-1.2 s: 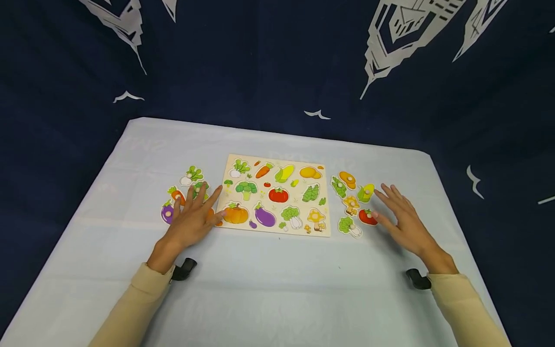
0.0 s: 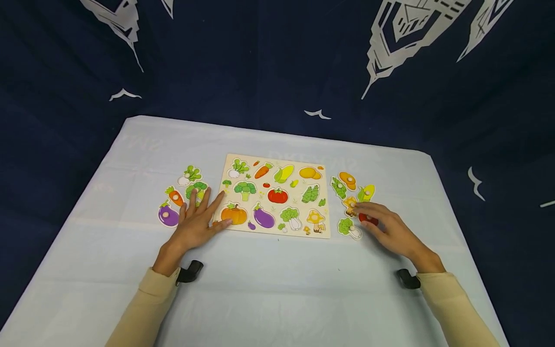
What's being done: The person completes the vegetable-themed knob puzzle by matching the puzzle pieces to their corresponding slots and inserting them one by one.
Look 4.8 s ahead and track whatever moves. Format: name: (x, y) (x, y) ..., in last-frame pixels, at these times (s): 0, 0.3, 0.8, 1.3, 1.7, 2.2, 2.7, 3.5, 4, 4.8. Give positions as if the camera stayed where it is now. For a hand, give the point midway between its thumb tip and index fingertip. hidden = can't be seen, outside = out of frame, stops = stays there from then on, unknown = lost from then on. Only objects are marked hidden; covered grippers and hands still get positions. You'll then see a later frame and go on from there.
green and white cabbage puzzle piece: (349, 228) (349, 228) (349, 228) (349, 228) (349, 228) (349, 228) (348, 228) (346, 225) (343, 223) (332, 220)
right hand: (363, 218) (362, 222) (362, 228) (359, 230) (359, 231) (357, 232) (357, 232) (355, 229) (351, 226) (340, 223)

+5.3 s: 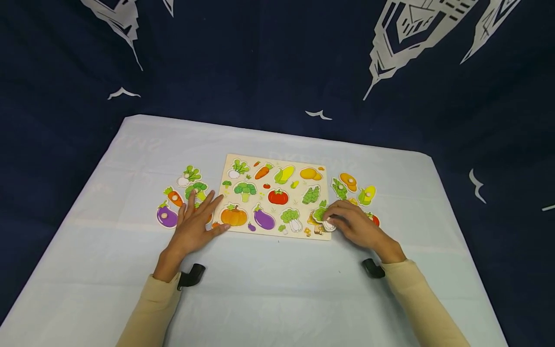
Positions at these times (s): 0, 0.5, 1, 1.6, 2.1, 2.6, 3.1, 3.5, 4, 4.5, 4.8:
green and white cabbage puzzle piece: (324, 219) (313, 217) (299, 218) (292, 219) stops
right hand: (332, 221) (319, 220) (306, 220) (299, 222) (298, 223) (297, 223) (297, 223) (298, 221) (308, 216) (323, 212) (328, 210)

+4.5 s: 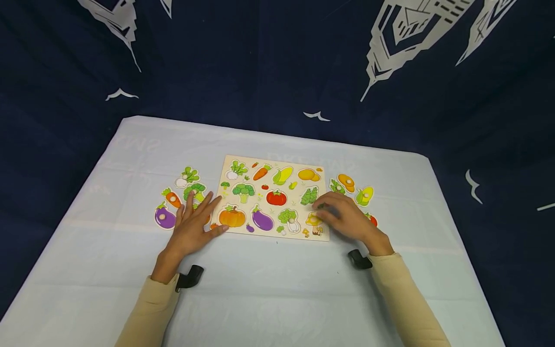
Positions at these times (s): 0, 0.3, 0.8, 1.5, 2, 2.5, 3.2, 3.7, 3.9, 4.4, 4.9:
right hand: (321, 212) (327, 211) (341, 209) (354, 208) stops

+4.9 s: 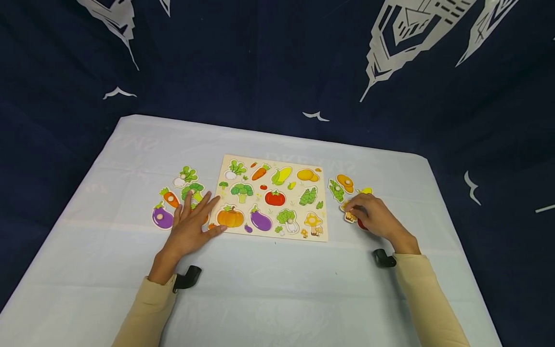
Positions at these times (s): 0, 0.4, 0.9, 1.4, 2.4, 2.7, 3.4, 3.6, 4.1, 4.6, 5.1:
orange mushroom puzzle piece: (349, 212) (347, 211) (343, 211) (337, 213) (323, 219) (318, 221) (314, 223) stops
right hand: (354, 211) (352, 210) (348, 212) (342, 214) (328, 220) (323, 222) (317, 226) (316, 226) (316, 226) (319, 224) (329, 225)

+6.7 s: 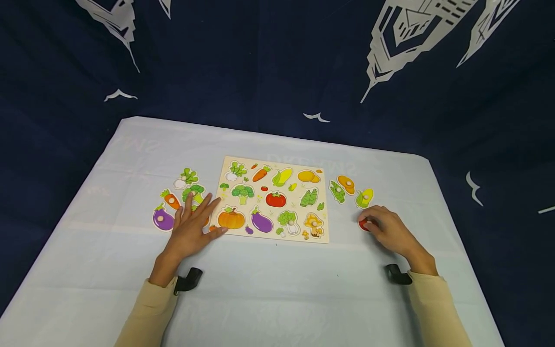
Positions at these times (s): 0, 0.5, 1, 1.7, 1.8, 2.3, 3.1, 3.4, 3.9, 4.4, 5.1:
red tomato puzzle piece: (369, 224) (369, 224) (368, 224) (365, 222) (364, 221) (355, 216) (346, 205) (335, 202) (319, 198) (303, 197) (283, 199)
right hand: (368, 223) (374, 225) (375, 225) (372, 223) (372, 222) (361, 218) (352, 206) (342, 204) (324, 199) (306, 198) (287, 200)

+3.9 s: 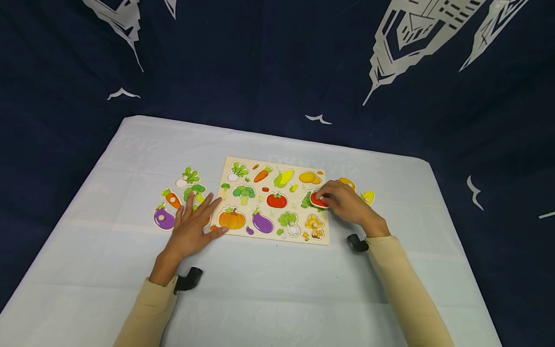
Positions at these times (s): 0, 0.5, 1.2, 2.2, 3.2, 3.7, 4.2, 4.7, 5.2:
red tomato puzzle piece: (320, 200) (304, 199) (284, 200) (275, 200) stops
right hand: (325, 200) (307, 199) (288, 201) (279, 201) (279, 200) (282, 199) (296, 190) (312, 187) (333, 186)

